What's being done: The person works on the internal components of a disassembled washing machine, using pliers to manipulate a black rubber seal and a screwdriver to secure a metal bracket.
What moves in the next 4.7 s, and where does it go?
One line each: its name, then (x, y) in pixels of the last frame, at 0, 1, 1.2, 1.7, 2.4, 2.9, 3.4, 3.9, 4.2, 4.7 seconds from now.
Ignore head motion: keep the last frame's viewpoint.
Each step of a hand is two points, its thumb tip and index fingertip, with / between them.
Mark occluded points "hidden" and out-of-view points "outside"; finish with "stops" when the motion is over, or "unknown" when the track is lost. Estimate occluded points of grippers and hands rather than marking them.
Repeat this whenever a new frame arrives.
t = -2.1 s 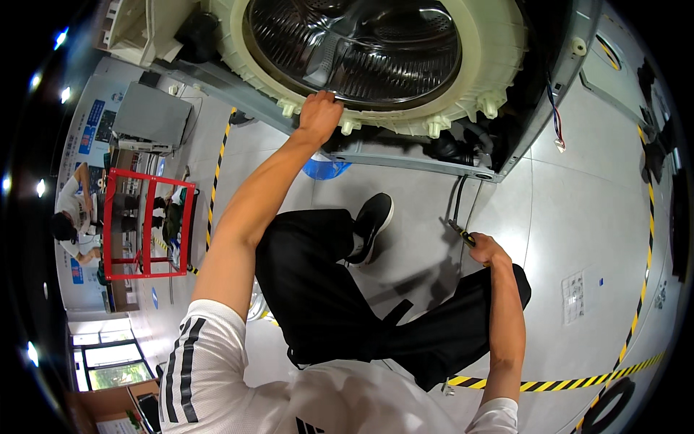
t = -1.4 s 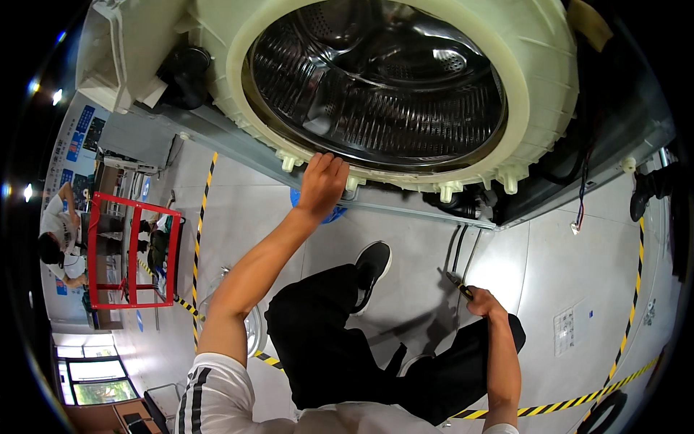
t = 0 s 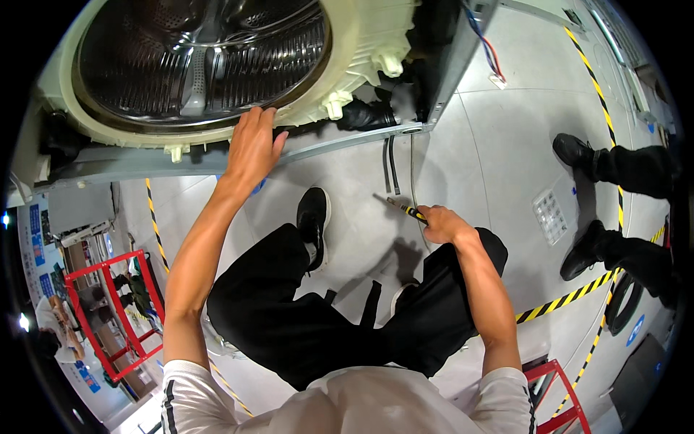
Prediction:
yellow and black pliers: (410, 210) (438, 233) (444, 254) (426, 291) (416, 278) (418, 279) (418, 281) (421, 277) (445, 270) (461, 231)
left hand: (279, 134)/(272, 109) (355, 154)/(356, 144) (374, 126)/(379, 118) (385, 130)/(389, 114) (387, 130)/(394, 114) (387, 131)/(393, 112) (389, 132)/(396, 113) (398, 130)/(403, 125) (437, 193)/(416, 192) (440, 269)/(449, 252)
right hand: (435, 228)/(420, 212) (456, 258)/(447, 235) (460, 287)/(456, 256) (433, 326)/(438, 291) (424, 312)/(426, 277) (427, 312)/(428, 277) (426, 315)/(427, 279) (423, 313)/(427, 275) (429, 304)/(450, 269) (449, 267)/(465, 235)

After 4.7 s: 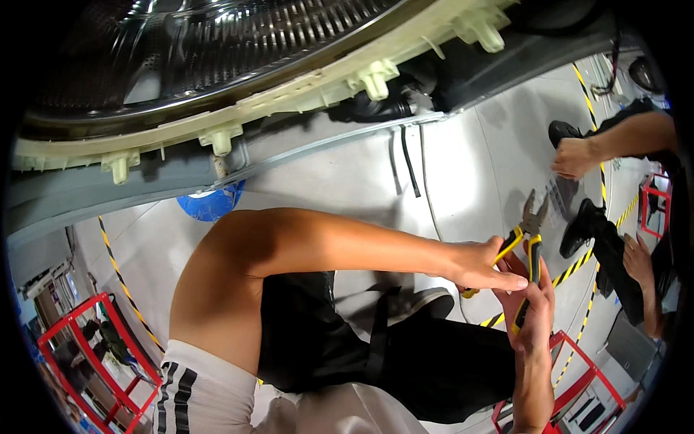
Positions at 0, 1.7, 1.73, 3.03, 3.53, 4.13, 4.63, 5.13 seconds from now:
yellow and black pliers: (526, 239) (369, 173) (362, 165) (356, 130) (348, 139) (373, 167) (433, 228) (447, 228)
left hand: (524, 288)/(503, 261) (362, 198)/(370, 188) (357, 191)/(365, 180) (340, 141)/(356, 124) (337, 149)/(354, 131) (364, 184)/(376, 155) (424, 204)/(425, 195) (395, 111)/(399, 98)
right hand: (522, 280)/(524, 242) (470, 283)/(470, 265) (470, 284)/(469, 267) (375, 154)/(371, 121) (371, 157)/(365, 127) (397, 169)/(385, 178) (429, 220)/(422, 222) (443, 232)/(444, 223)

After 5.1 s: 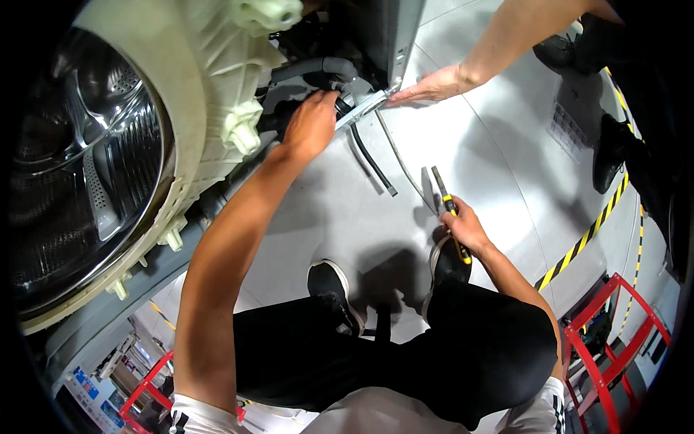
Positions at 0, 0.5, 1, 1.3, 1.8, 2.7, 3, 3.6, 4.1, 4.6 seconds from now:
yellow and black pliers: (450, 208) (463, 184) stops
left hand: (334, 111)/(334, 95) (337, 115)/(329, 96) (330, 122)/(328, 101) (328, 120)/(326, 99) (348, 121)/(332, 99) (355, 119)/(343, 113) (344, 115)/(329, 109) (341, 104)/(328, 94) (344, 100)/(333, 88) (350, 143)/(333, 121)
right hand: (444, 216)/(447, 202) (461, 201)/(474, 174) (467, 196)/(475, 168) (466, 196)/(474, 169) (460, 197)/(473, 172) (461, 195)/(475, 174) (491, 236)/(510, 222) (467, 368)/(482, 368) outside unknown

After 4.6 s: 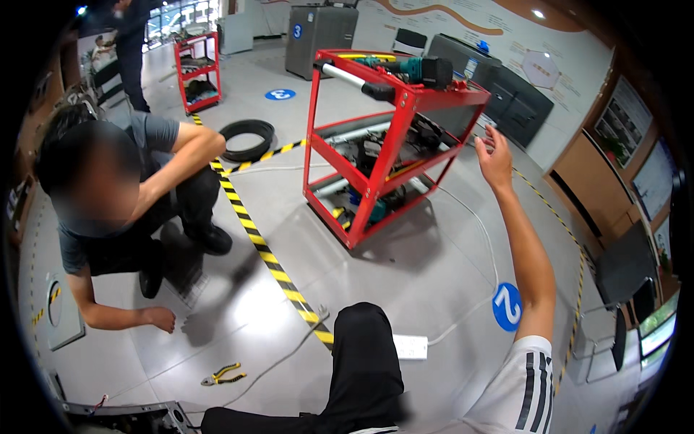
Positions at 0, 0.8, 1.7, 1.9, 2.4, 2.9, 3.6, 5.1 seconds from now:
yellow and black flathead screwdriver: hidden hidden (459, 64) (477, 67) (447, 117) (343, 194) (466, 79) (464, 66)
left hand: (199, 430)/(190, 432) (322, 247)/(326, 228) (408, 147)/(412, 121) (410, 151)/(411, 122) (405, 167)/(405, 134) (301, 208)/(320, 201) (365, 245)/(364, 239) (402, 122)/(397, 108)
right hand: (478, 140)/(486, 126) (459, 74)/(462, 72) (482, 66)/(476, 67) (507, 80)/(497, 75) (493, 113)/(476, 104) (391, 185)/(381, 168) (476, 84)/(481, 78) (449, 102)/(455, 101)

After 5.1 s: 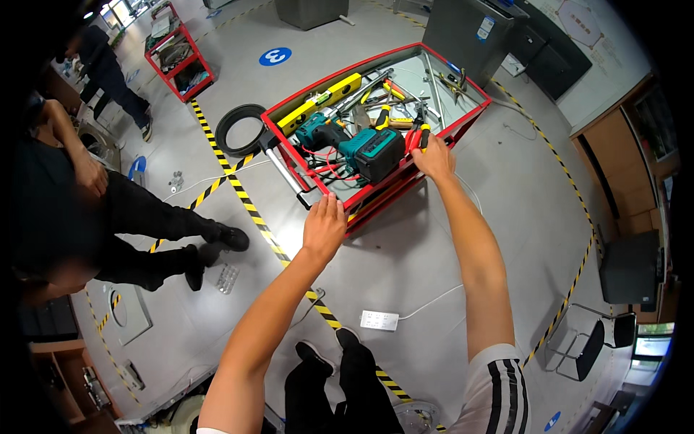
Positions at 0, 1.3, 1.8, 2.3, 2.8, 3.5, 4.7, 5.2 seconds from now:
yellow and black Phillips screwdriver: (425, 128) (322, 277) (271, 396) (261, 374) (256, 361) stops
left hand: (342, 219)/(339, 200) (332, 285)/(327, 273) (257, 395)/(262, 388) (247, 377)/(252, 375) (240, 369)/(243, 365) stops
right hand: (420, 145)/(433, 135) (334, 301)/(330, 280) (278, 402)/(276, 393) (268, 375)/(269, 369) (263, 362)/(264, 358) (262, 363)/(265, 361) (262, 363)/(264, 361) (256, 355)/(259, 358)

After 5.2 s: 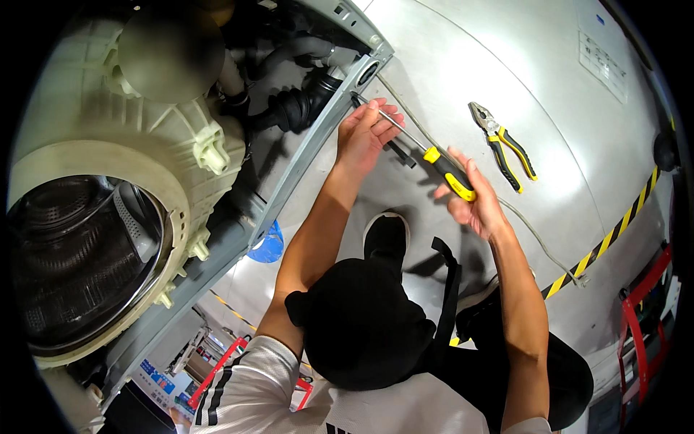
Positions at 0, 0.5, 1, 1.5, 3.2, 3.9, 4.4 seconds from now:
left hand: (371, 102)/(383, 102) (386, 105)/(391, 105) (388, 107)/(395, 104) (386, 108)/(393, 107) (390, 111)/(395, 110) (378, 107)/(385, 110) (380, 108)/(385, 101)
right hand: (464, 163)/(442, 162) (464, 159)/(456, 148) (462, 172)/(459, 160) (468, 167)/(459, 158) (458, 182)/(464, 164) (456, 177)/(451, 177) (431, 144)/(429, 154)

